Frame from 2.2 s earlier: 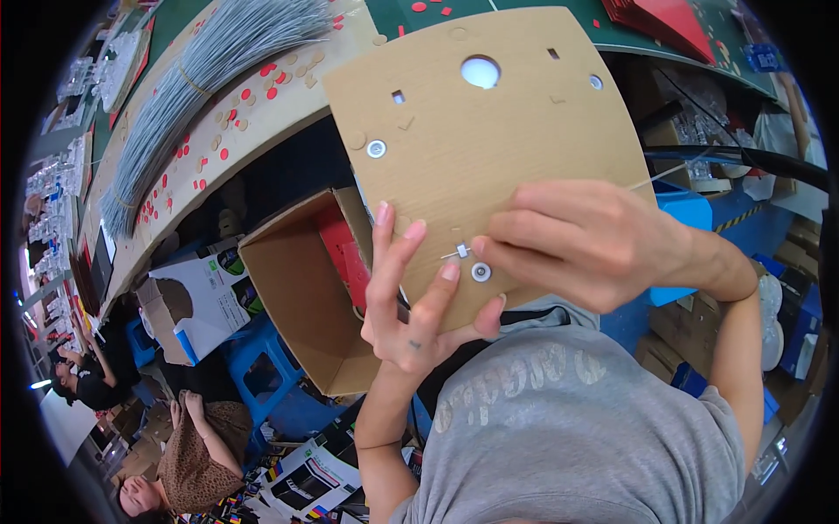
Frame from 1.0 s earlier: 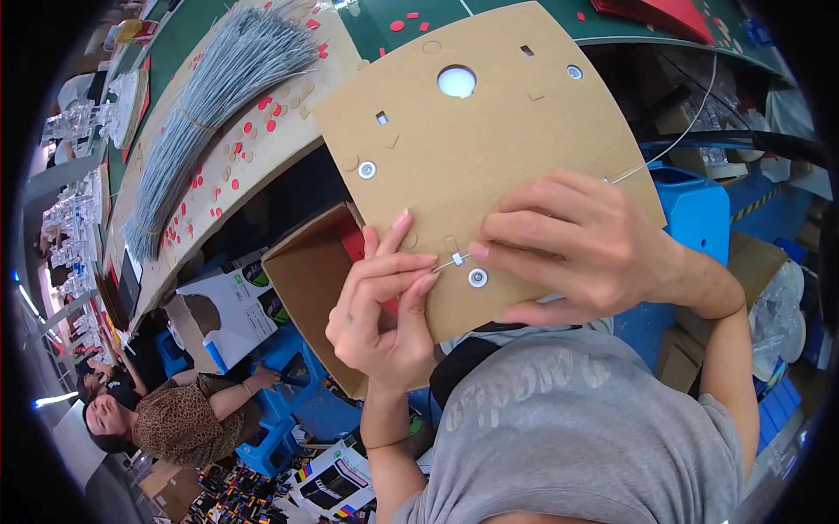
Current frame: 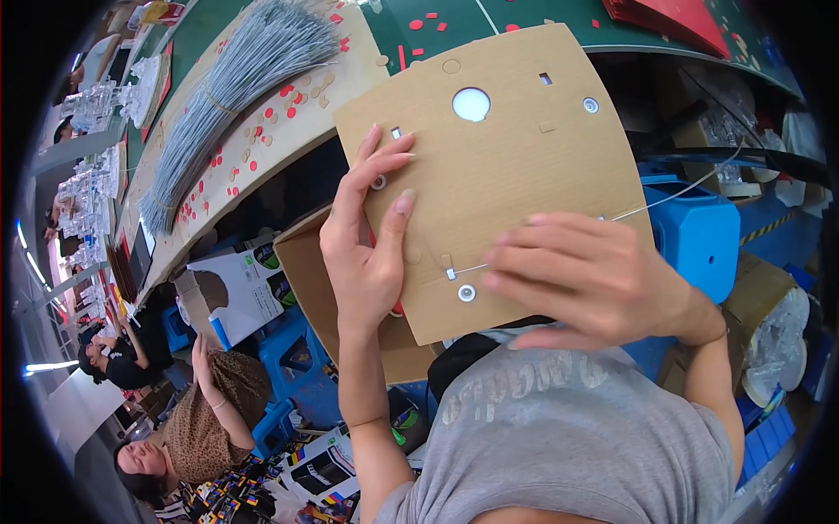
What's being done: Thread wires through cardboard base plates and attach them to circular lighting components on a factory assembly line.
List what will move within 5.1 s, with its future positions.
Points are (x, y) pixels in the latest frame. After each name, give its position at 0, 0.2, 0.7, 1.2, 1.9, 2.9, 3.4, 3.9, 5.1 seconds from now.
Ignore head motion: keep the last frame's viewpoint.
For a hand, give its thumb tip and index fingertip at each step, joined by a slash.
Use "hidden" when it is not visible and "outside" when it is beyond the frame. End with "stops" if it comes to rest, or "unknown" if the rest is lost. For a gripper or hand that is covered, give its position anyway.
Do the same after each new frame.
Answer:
brown cardboard base plate: (485, 181) (517, 172) (521, 198) (514, 189) (511, 195) (510, 199) (506, 204) (503, 208) (505, 217)
thin silver wire: (613, 217) (628, 226) (648, 221) (671, 231) (672, 237) (672, 245) (671, 247) (681, 240) (661, 242)
left hand: (414, 200)/(405, 162) (370, 271)/(342, 216) (537, 295)/(552, 217) (538, 253)/(566, 177) (527, 252)/(548, 152) (536, 255)/(544, 142) (542, 258)/(542, 142) (544, 262)/(553, 147) (532, 190)/(526, 126)
right hand: (530, 324)/(517, 265) (721, 213)/(704, 231) unknown

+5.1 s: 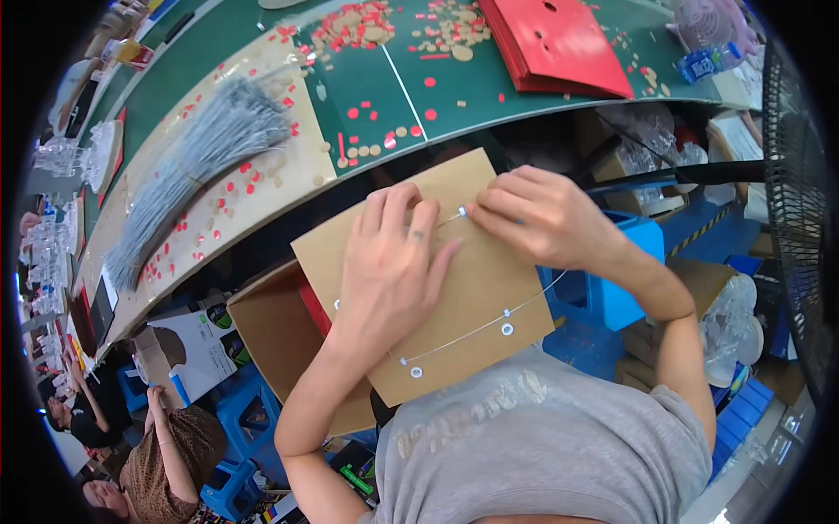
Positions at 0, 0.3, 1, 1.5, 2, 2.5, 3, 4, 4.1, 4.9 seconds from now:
brown cardboard base plate: (426, 275) (437, 279) (435, 278) (432, 279) (429, 279) (431, 280) (434, 277) (437, 263) (436, 262) (431, 257)
thin silver wire: (564, 274) (587, 201) (544, 208) (535, 200) (532, 198) (524, 195) (521, 197) (529, 222) (528, 223) (511, 234)
left hand: (445, 251)/(436, 202) (445, 231)/(449, 219) (363, 250)/(360, 254) (361, 265)/(312, 205) (362, 262)/(322, 202) (363, 262)/(321, 201) (365, 270)/(322, 200) (350, 247)/(349, 243) (348, 246)/(349, 243) (334, 232)/(346, 239)
right hand: (505, 231)/(480, 207) (490, 257)/(480, 237) (422, 240)/(404, 234) (420, 239)/(386, 241) (426, 261)/(380, 240) (428, 255)/(387, 240) (427, 250)/(389, 240) (533, 240)/(541, 213) (534, 242)/(541, 217) (519, 274)/(523, 245)

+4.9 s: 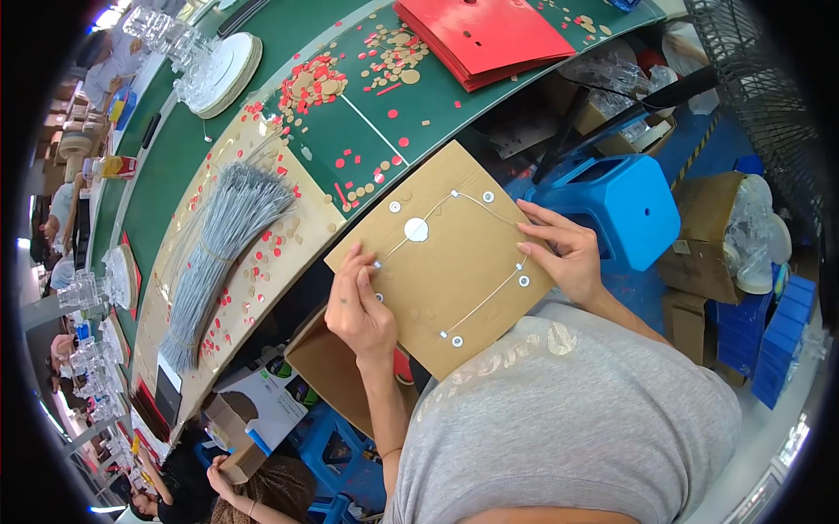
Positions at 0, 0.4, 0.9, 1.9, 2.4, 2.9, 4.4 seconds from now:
brown cardboard base plate: (443, 259) (444, 258) (442, 257) (424, 267) (439, 277) (440, 274) (451, 268)
thin silver wire: (503, 219) (495, 222) (493, 223) (459, 301) (482, 316) (490, 317) (489, 315)
left hand: (358, 265)/(369, 268) (358, 280)/(376, 286) (370, 289)/(379, 290) (377, 274)/(346, 252) (381, 256)/(374, 250) (387, 257)/(381, 251) (420, 259)/(402, 242)
right hand: (524, 249)/(519, 224) (521, 255)/(507, 229) (519, 263)/(505, 235) (444, 222)/(436, 177) (419, 212)/(392, 213) (421, 224)/(405, 225) (404, 230)/(402, 224)

